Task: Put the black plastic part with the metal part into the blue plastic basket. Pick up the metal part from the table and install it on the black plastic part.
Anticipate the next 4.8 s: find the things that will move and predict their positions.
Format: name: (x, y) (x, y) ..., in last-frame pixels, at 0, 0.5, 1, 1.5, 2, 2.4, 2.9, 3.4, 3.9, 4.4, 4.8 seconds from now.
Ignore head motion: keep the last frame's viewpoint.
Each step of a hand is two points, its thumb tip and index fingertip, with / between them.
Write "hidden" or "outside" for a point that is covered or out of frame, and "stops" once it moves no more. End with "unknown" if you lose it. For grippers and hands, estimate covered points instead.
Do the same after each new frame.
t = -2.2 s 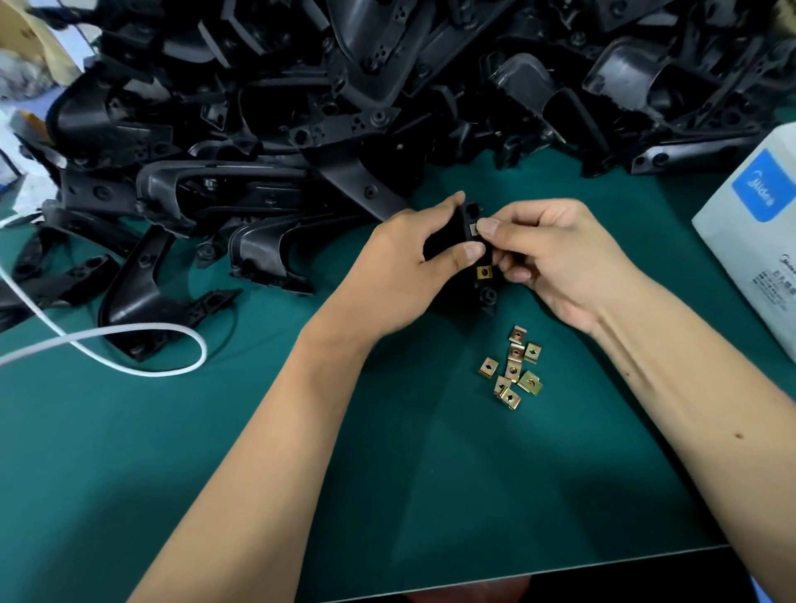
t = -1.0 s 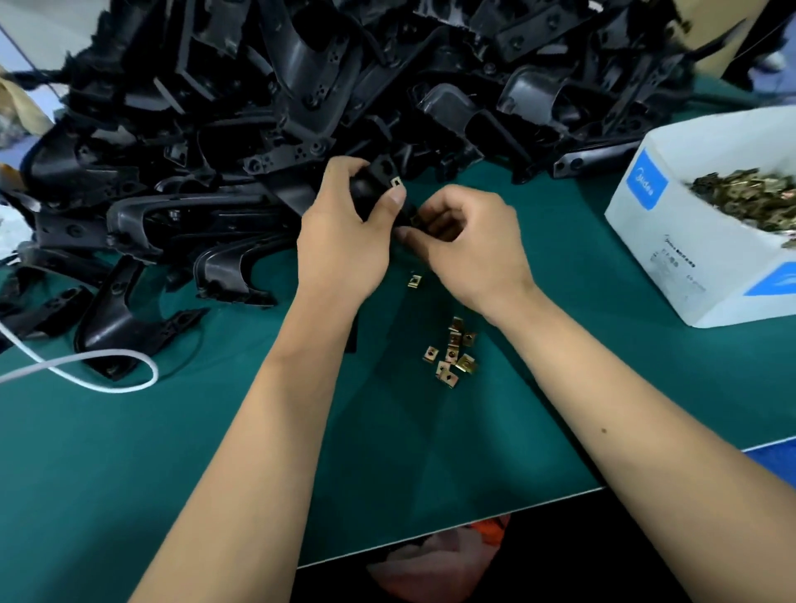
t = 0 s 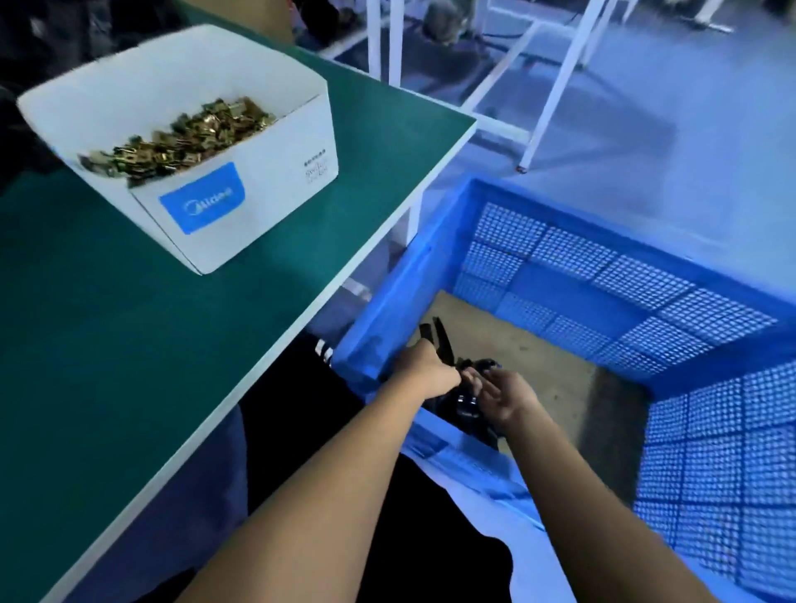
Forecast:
left hand: (460, 378)/(437, 367) (491, 273)/(496, 256) outside outside outside outside outside outside outside outside outside

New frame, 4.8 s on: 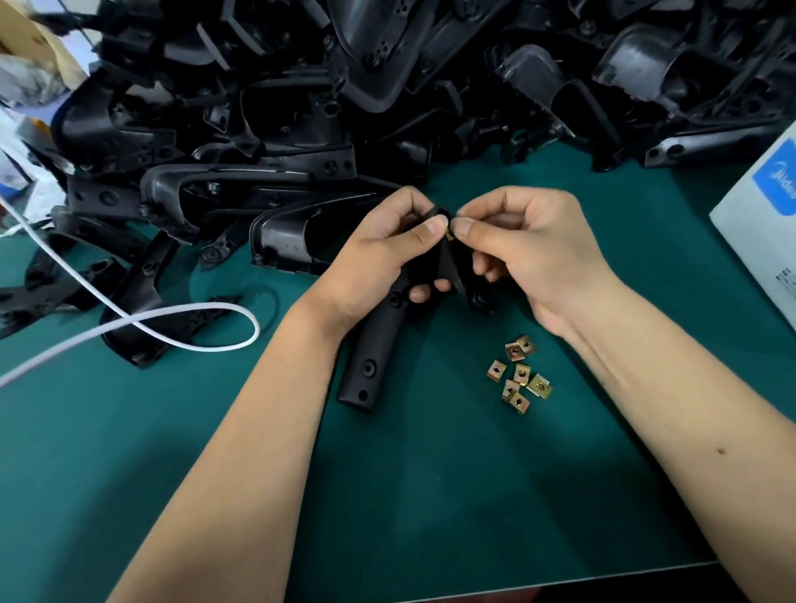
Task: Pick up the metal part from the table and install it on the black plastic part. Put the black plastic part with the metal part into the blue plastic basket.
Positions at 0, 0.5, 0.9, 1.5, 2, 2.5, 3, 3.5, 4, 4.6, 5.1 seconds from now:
black plastic bracket: (408, 274) (382, 254) (386, 253) (385, 246) (396, 242) (399, 249) (455, 241) hidden outside outside hidden
brass clip nut: (450, 231) (406, 208) (410, 209) (409, 205) (418, 201) (412, 195) (486, 180) hidden hidden hidden hidden
brass clip nut: (481, 309) (477, 311) (464, 223) (451, 233) (447, 233) (447, 221) (519, 220) hidden hidden hidden hidden
left hand: (439, 222)/(437, 228) (431, 256)/(414, 224) (440, 263)/(421, 222) (438, 257)/(422, 219) (446, 251)/(424, 220) (438, 232)/(424, 206) (476, 186)/(491, 192) outside outside outside (404, 219)/(409, 213)
right hand: (454, 225)/(460, 223) (470, 322)/(470, 308) (472, 226)/(456, 216) (452, 234)/(453, 224) (457, 227)/(454, 232) (437, 237)/(447, 224) (505, 228)/(505, 236) outside outside outside (443, 355)/(510, 307)

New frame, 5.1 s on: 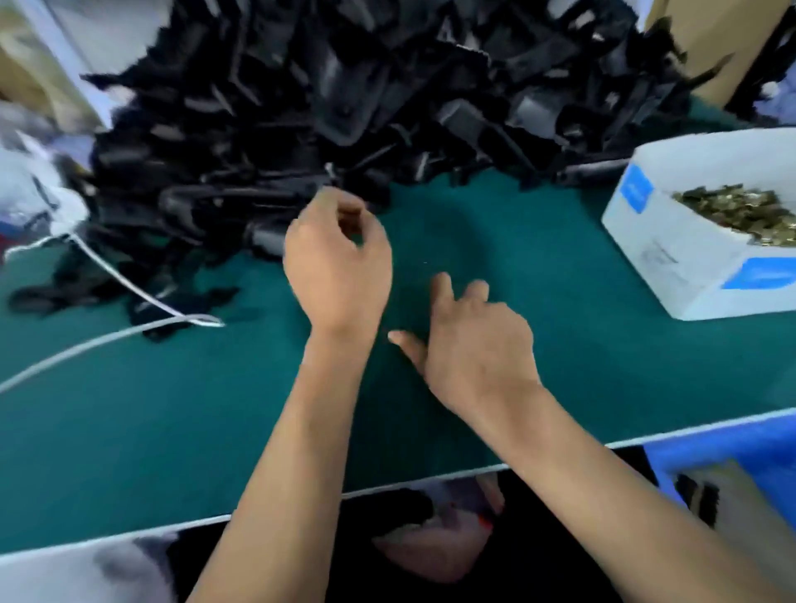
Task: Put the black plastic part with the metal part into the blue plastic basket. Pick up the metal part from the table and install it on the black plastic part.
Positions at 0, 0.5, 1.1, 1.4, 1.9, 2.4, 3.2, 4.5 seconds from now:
black plastic bracket: (168, 296) (136, 306) (201, 222) (304, 198) (333, 208) (335, 207) (344, 210) (294, 196)
brass clip nut: hidden hidden (375, 246) (410, 226) (407, 225) (399, 217) (400, 209) (331, 170)
left hand: (358, 215)/(362, 212) (190, 286)/(150, 266) (241, 240)/(257, 230) (325, 194)/(327, 172) (369, 213)/(386, 213) (369, 214)/(386, 212) (379, 217)/(390, 213) (320, 187)/(334, 190)
right hand: (392, 317)/(442, 281) (334, 282)/(353, 277) (376, 244)/(380, 249) (411, 238)/(402, 225) (406, 235)/(412, 228) (405, 222)/(397, 218) (406, 216)/(402, 213) (370, 274)/(381, 271)

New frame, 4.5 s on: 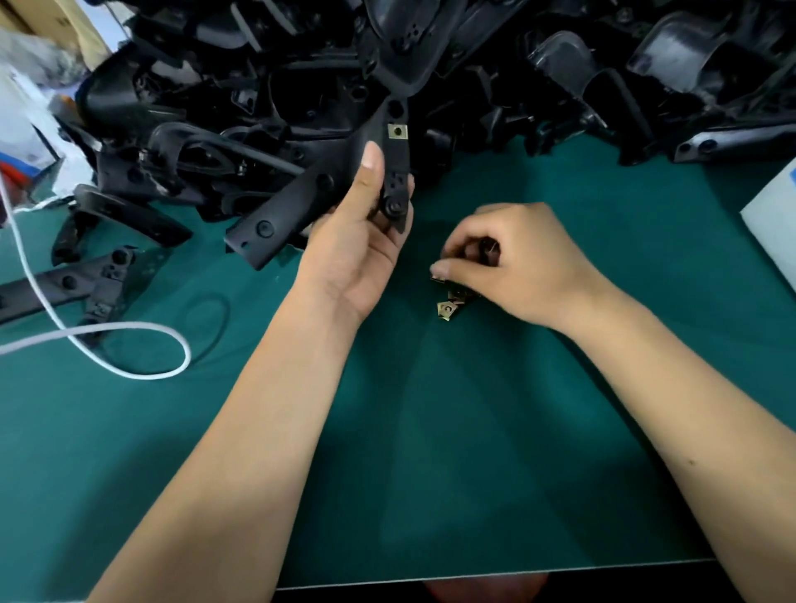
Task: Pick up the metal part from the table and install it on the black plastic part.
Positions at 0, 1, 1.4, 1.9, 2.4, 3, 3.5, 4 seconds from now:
black plastic bracket: (348, 168) (393, 183) (396, 182) (407, 188) (398, 189) (428, 195) (448, 176) outside
brass clip nut: (397, 131) (452, 158) (456, 157) (469, 155) (458, 157) hidden hidden hidden
brass clip nut: (439, 276) (461, 204) (459, 206) (464, 203) (456, 202) hidden hidden hidden
left hand: (380, 155)/(398, 159) (437, 186)/(444, 188) (443, 187)/(439, 193) (459, 191)/(459, 205) (448, 189)/(459, 200) (479, 235)/(477, 221) (496, 229)/(463, 236) outside
right hand: (434, 272)/(447, 268) (468, 211)/(466, 206) (464, 213)/(467, 211) (467, 208)/(490, 194) (496, 177)/(499, 193) (480, 181)/(492, 221) (498, 185)/(530, 210) outside

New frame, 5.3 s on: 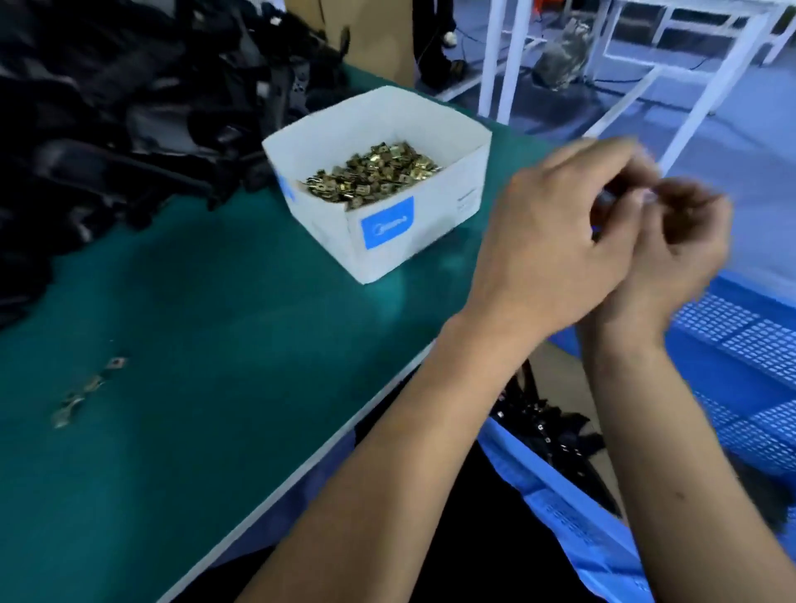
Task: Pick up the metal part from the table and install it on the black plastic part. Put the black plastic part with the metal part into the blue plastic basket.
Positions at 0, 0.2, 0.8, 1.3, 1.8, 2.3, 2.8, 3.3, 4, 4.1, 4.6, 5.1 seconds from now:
brass clip nut: (116, 363) (116, 363) (89, 362) (67, 361) (26, 343) (21, 344) (16, 346) outside outside outside outside outside
left hand: (602, 200)/(617, 192) (309, 153)/(321, 136) outside outside outside outside outside outside outside outside outside outside
right hand: (642, 207)/(658, 190) (345, 158)/(343, 171) outside/(26, 381) (15, 350)/(35, 347) (25, 358)/(2, 344) outside/(16, 355) (30, 354)/(9, 352) outside (7, 341)/outside (4, 341)/outside outside outside

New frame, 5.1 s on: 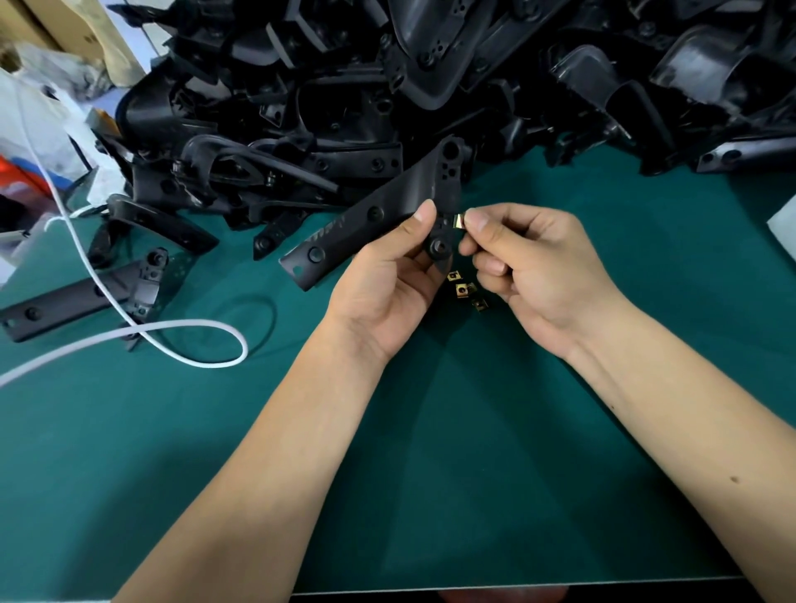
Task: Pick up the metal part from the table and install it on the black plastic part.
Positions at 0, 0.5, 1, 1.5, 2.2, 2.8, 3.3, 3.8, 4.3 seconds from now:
black plastic bracket: (394, 204) (404, 206) (371, 200) (385, 198) (399, 202) (410, 204) (413, 205) (397, 210) (404, 210)
brass clip nut: (459, 221) (455, 224) (426, 211) (435, 219) (447, 235) (456, 239) (459, 241) (438, 253) (445, 250)
brass clip nut: (454, 276) (454, 276) (454, 276) (462, 263) (482, 204) (487, 195) (487, 198) (487, 206) (484, 208)
left hand: (433, 212)/(441, 218) (450, 215)/(456, 221) (419, 205)/(425, 210) (426, 210)/(435, 214) (442, 218)/(454, 207) (449, 223)/(460, 211) (456, 222)/(468, 211) (425, 206)/(443, 213) (422, 207)/(438, 205)
right hand: (471, 223)/(465, 234) (465, 221)/(468, 243) (473, 236)/(470, 243) (460, 256)/(467, 259) (484, 223)/(483, 198) (493, 203)/(485, 220) (494, 205)/(490, 217) (492, 220)/(476, 199) (486, 218)/(487, 210)

